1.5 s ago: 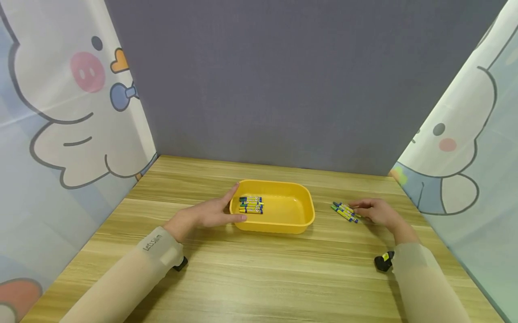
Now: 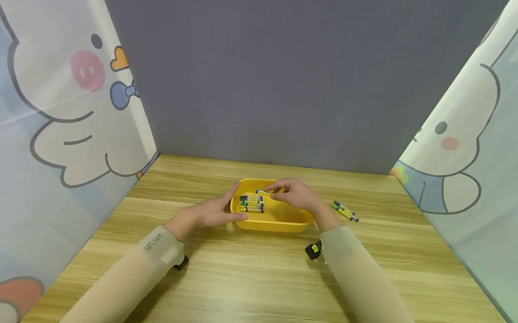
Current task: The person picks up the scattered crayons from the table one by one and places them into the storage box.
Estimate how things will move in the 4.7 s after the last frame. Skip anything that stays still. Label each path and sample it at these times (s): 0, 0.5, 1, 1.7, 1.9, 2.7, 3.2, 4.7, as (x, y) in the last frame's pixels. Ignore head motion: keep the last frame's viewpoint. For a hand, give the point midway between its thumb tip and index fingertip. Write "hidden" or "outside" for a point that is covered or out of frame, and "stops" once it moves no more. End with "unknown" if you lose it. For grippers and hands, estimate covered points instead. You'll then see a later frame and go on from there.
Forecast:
yellow-wrapped crayon: (265, 192) (254, 202) (252, 213) stops
dark crayon with yellow wrapper: (345, 207) (345, 207) (345, 207) hidden hidden (350, 208) (341, 197) (253, 212)
right hand: (268, 196) (250, 209) (250, 216) (284, 191) (316, 191) (358, 209) (346, 200) (253, 215)

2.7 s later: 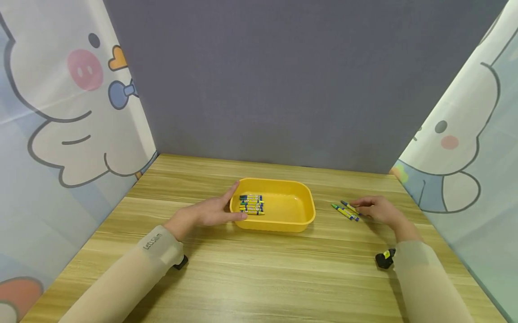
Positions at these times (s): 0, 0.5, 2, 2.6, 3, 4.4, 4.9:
dark crayon with yellow wrapper: (350, 207) (340, 196) (252, 212) (254, 215) stops
blue crayon with yellow wrapper: (350, 214) (350, 214) (350, 214) (350, 214) (350, 214) (350, 205) (306, 184)
right hand: (358, 209) (346, 199) (252, 215) (253, 216) (274, 195) (355, 207) (309, 187)

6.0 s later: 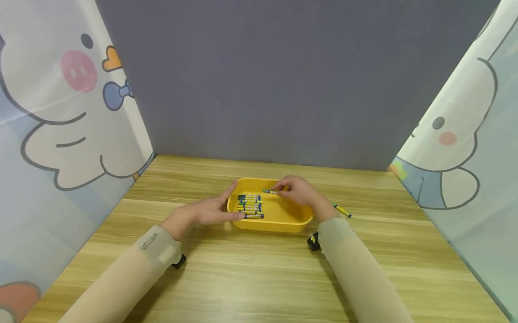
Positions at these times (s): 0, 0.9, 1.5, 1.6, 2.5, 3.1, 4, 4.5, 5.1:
green crayon with yellow wrapper: (342, 210) (342, 210) (342, 210) (342, 210) (342, 210) (336, 203) (282, 190) (275, 195) (275, 203)
right hand: (274, 194) (276, 202) (275, 201) (275, 200) (344, 208) (340, 206) (286, 193) (276, 199) (276, 206)

